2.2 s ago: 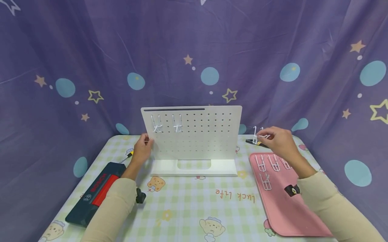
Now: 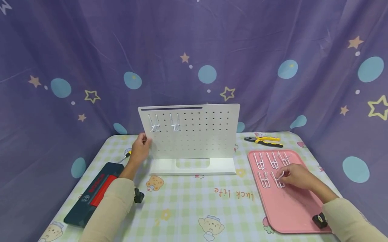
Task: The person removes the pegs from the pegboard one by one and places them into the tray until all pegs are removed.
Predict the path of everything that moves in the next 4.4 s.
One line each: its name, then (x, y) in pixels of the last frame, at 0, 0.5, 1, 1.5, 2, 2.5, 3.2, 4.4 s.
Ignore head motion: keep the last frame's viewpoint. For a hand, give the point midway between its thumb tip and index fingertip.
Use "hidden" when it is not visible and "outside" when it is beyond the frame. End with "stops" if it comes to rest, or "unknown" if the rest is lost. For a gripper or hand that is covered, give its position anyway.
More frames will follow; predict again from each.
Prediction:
right hand: (274, 180) (274, 179) (279, 165) (270, 148) (244, 139) (213, 129) (180, 129) (170, 126)

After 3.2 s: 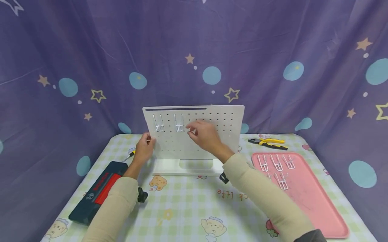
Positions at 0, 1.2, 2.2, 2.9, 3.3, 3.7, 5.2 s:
white wire peg hook: (179, 124) (179, 124) (180, 128) (206, 133) (222, 135) (239, 136) (296, 173)
right hand: (183, 130) (174, 127) (176, 130) (201, 136) (217, 137) (235, 137) (292, 173)

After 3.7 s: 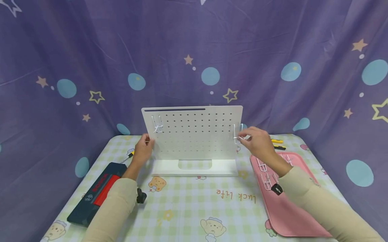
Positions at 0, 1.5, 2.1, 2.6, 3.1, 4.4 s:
white wire peg hook: (238, 136) (294, 173) (294, 182) stops
right hand: (234, 138) (290, 173) (289, 182) (289, 182) (300, 171) (249, 137)

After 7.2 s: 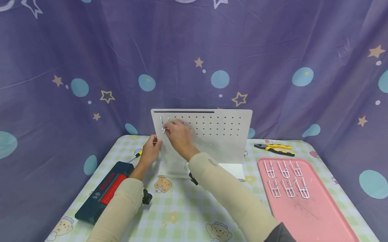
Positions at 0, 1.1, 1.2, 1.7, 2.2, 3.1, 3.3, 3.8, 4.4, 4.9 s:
white wire peg hook: (166, 126) (172, 130) (174, 131) (195, 137) (221, 140) (282, 150) (294, 153) (313, 168) (314, 186) (315, 190)
right hand: (160, 128) (168, 132) (170, 133) (190, 140) (216, 142) (278, 150) (290, 154) (308, 168) (309, 186) (310, 190)

